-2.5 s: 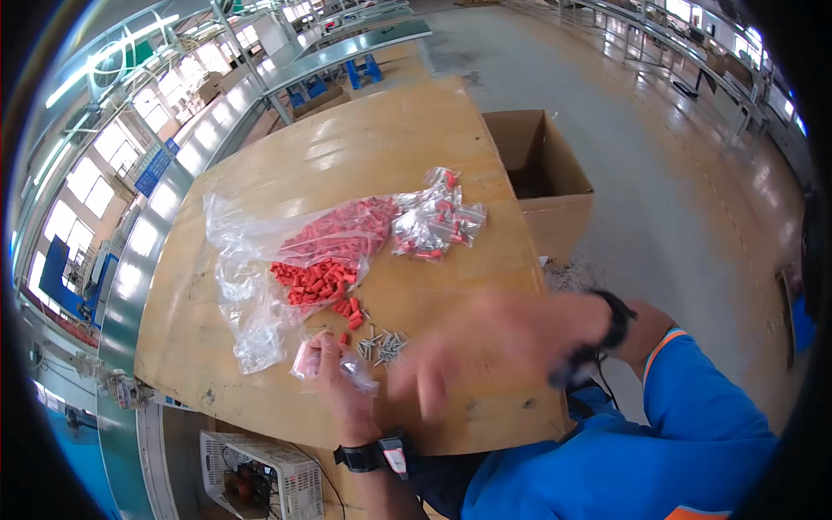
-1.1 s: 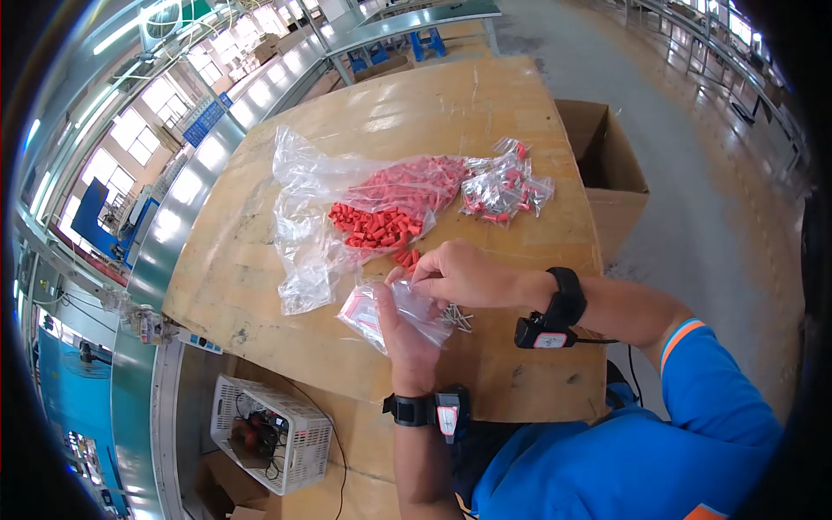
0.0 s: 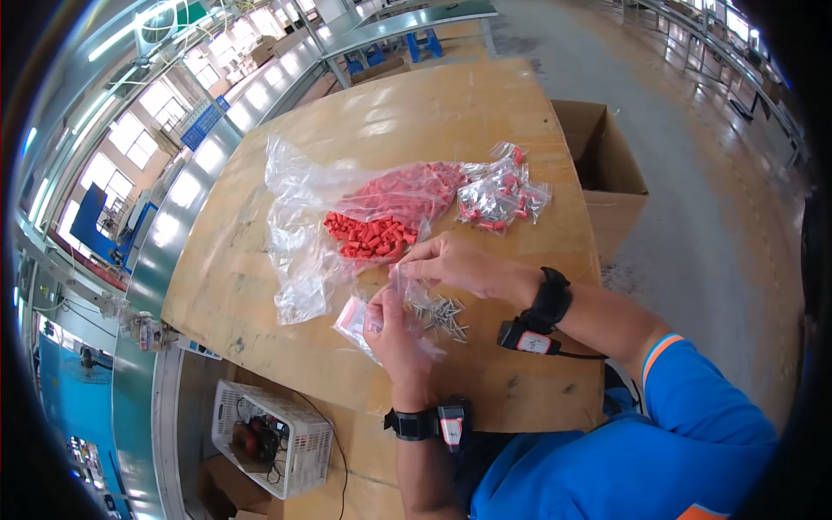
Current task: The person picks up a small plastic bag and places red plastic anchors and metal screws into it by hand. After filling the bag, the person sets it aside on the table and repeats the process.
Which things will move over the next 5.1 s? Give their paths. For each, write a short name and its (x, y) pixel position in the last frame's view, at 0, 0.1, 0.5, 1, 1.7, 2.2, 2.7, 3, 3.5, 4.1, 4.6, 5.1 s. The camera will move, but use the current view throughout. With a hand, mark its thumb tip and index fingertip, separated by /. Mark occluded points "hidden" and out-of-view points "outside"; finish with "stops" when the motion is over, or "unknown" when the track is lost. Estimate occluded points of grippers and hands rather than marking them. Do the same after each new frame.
stack of empty small zip bags: (364, 325) (363, 323) (365, 319) (364, 319) (364, 319) (364, 318) (364, 315) (360, 316) (364, 318) (383, 322) (373, 330) (380, 326)
small clear zip bag: (411, 291) (412, 293) (426, 299) (424, 298) (431, 301) (427, 301) (425, 298) (425, 294) (420, 291) (375, 286) (357, 293) (372, 287)
few red plastic anchors: (401, 266) (401, 266) (401, 266) (401, 266) (401, 266) (401, 266) (401, 266) (401, 266) (401, 266) (401, 266) (409, 273) (416, 280)
left hand: (387, 290)/(395, 289) (398, 289)/(402, 291) (409, 289)/(410, 303) (416, 290)/(409, 302) (416, 291)/(410, 295) (411, 290)/(409, 293) (403, 289)/(404, 294) (403, 292)/(395, 290) (411, 288)/(412, 294) (358, 307)/(370, 312) (340, 319)/(355, 321) (355, 306)/(366, 313)
right hand: (401, 272)/(394, 276) (404, 274)/(394, 278) (414, 275)/(408, 275) (420, 288)/(422, 279) (422, 285)/(419, 278) (425, 286)/(431, 282) (425, 282)/(433, 276) (428, 277)/(433, 270) (417, 267)/(418, 270) (432, 263)/(427, 258) (404, 286)/(391, 281) (422, 285)/(413, 283)

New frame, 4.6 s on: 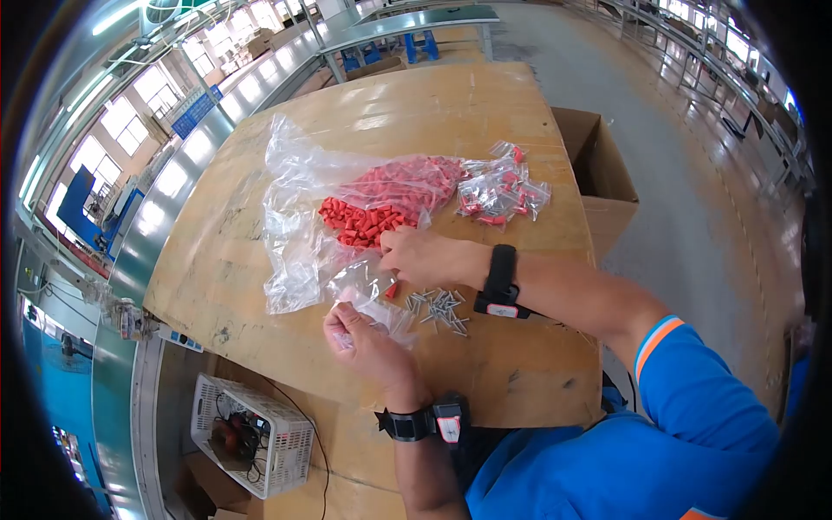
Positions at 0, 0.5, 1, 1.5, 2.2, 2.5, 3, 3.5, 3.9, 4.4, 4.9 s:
stack of empty small zip bags: (373, 318) (380, 315) (361, 314) (362, 315) (362, 315) (362, 314) (359, 304) (379, 311) (368, 315) stops
small clear zip bag: (358, 279) (373, 274) (421, 270) (431, 289) (433, 281) (432, 288) (407, 269) (383, 268) stops
few red plastic anchors: (413, 261) (417, 270) (437, 233) (425, 267) (440, 268) (432, 272) (419, 278) (395, 280) stops
left hand: (339, 306)/(355, 309) (355, 293)/(366, 301) (413, 282)/(408, 290) (431, 284)/(421, 282) (428, 283)/(420, 284) (431, 283)/(423, 284) (399, 280)/(393, 283) (368, 284)/(374, 290) stops
right hand: (403, 277)/(389, 271) (422, 275)/(413, 273) (434, 232)/(426, 226) (431, 271)/(417, 268) (423, 257)/(404, 248) (412, 265)/(392, 257) outside outside (460, 277)/(458, 272) (452, 281)/(456, 270) (459, 300)/(458, 290)

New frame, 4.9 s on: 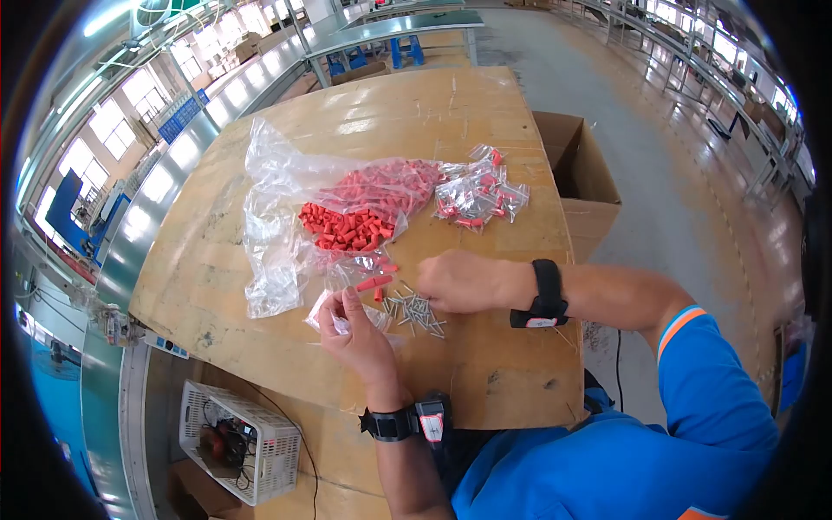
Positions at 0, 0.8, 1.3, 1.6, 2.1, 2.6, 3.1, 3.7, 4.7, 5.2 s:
small clear zip bag: (363, 273) (377, 270) (413, 274) (413, 281) (412, 280) (415, 273) (421, 273) (429, 273) (418, 277) (418, 294)
few red plastic anchors: (373, 282) (386, 281) (408, 285) (422, 287) (422, 284) (422, 283) (425, 281) (434, 282) (419, 283) (419, 300)
few metal screws: hidden hidden (413, 251) (402, 267) (402, 272) (412, 273) (422, 274) (431, 275) (419, 278) (419, 282)
left hand: (345, 289)/(353, 296) (360, 286)/(365, 293) (411, 287)/(405, 285) (412, 285)/(405, 287) (407, 287)/(400, 284) (406, 286)/(401, 284) (402, 283)/(398, 285) (406, 285)/(402, 284) (397, 280)/(398, 283) (400, 280)/(398, 283)
right hand: (436, 302)/(435, 292) (441, 294)/(440, 288) (427, 253)/(423, 245) (410, 262)/(402, 255) (407, 274)/(400, 269) (413, 250)/(404, 244) (416, 263)/(410, 263) (420, 258)/(413, 258) (411, 258)/(405, 259) (408, 275)/(405, 276)

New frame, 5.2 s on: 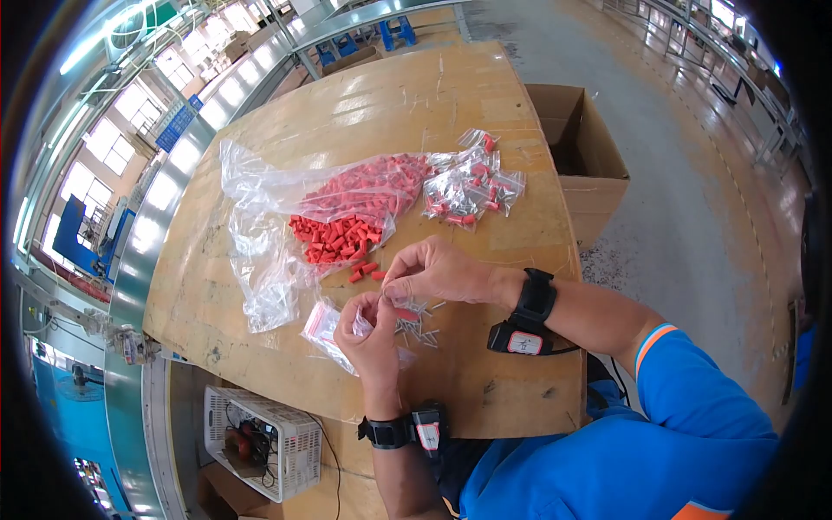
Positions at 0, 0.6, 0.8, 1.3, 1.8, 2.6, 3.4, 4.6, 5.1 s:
small clear zip bag: (404, 308) (403, 294) (404, 291) (408, 306) (407, 290) (412, 296) hidden hidden hidden
left hand: (385, 294)/(383, 297) (378, 299)/(381, 297) (379, 299)/(381, 297) (386, 293)/(387, 297) (379, 293)/(381, 297) (387, 293)/(388, 296) (331, 306)/(350, 284) (367, 298)/(372, 316) (354, 298)/(372, 309)
right hand: (390, 292)/(389, 291) (389, 272)/(387, 277) (391, 272)/(390, 273) (391, 284)/(393, 289) (394, 263)/(395, 271) (396, 274)/(399, 275) (393, 312)/(400, 302) (386, 263)/(385, 260) (384, 313)/(385, 301)

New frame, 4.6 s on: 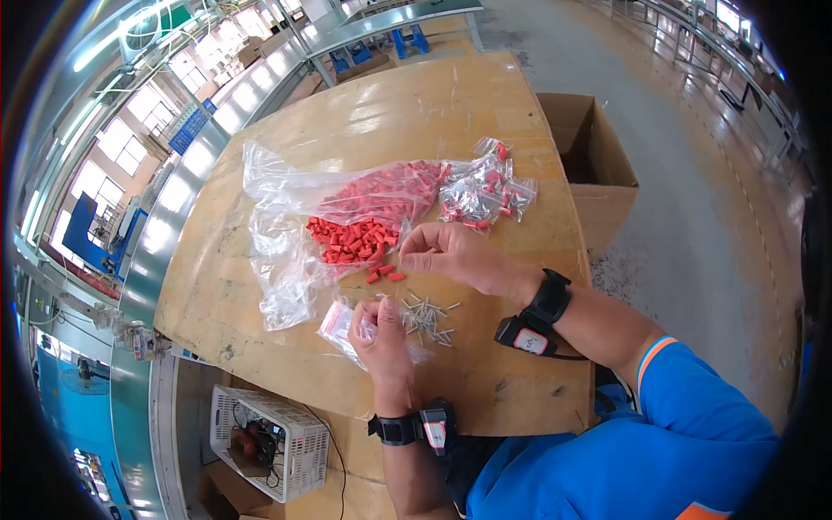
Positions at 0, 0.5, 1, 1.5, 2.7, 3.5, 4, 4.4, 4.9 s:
stack of empty small zip bags: (345, 329) (343, 330) (345, 329) (345, 328) (343, 325) (357, 335) (365, 330) (363, 331) (346, 334)
small clear zip bag: hidden (406, 311) (410, 304) (415, 310) (386, 288) (334, 301) (350, 290) (351, 287) (410, 308)
few red plastic anchors: (382, 273) (382, 273) (382, 273) (382, 273) (382, 273) (385, 300) hidden hidden hidden
left hand: (386, 296)/(389, 313) (373, 295)/(389, 307) (399, 295)/(397, 292) (404, 299)/(398, 299) (387, 299)/(383, 308) (322, 321)/(339, 327) (336, 309)/(348, 319) (342, 305)/(352, 312) (413, 299)/(404, 299)
right hand: (405, 262)/(403, 260) (402, 310)/(403, 299) (411, 292)/(409, 281) (414, 295)/(414, 287) (424, 278)/(430, 284) (394, 297)/(393, 296) (400, 304)/(404, 298) (399, 303)/(401, 297) (399, 290)/(397, 280)

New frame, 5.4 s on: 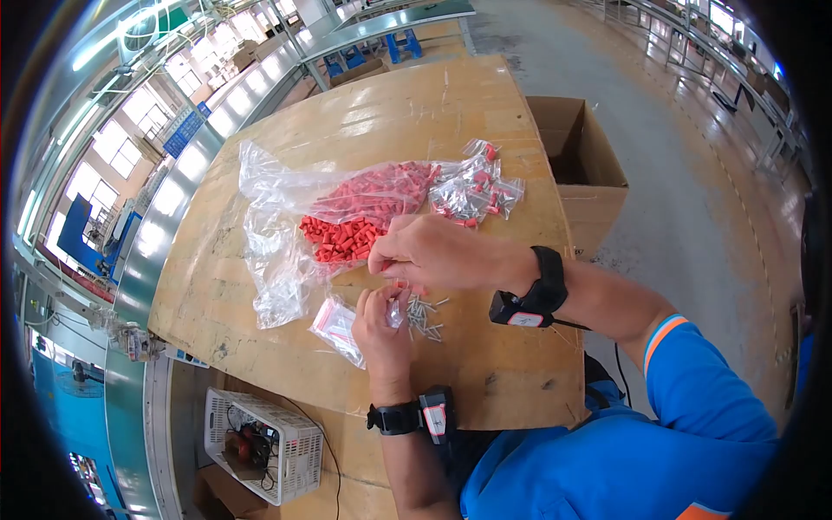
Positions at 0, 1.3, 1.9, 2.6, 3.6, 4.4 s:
small clear zip bag: (404, 292) (370, 279) (372, 281) (372, 278) (372, 279) (393, 276)
few red plastic anchors: (410, 286) (377, 285) (378, 286) (379, 286) (378, 286) (399, 277)
left hand: (403, 294)/(395, 293) (366, 292)/(362, 299) (368, 291)/(363, 300) (369, 292)/(364, 297) (368, 293)/(364, 300) (387, 292)/(383, 290)
right hand: (392, 277)/(391, 269) (431, 296)/(439, 290) (435, 307)/(435, 294) (440, 303)/(444, 295) (437, 315)/(439, 308) (439, 307)/(437, 300)

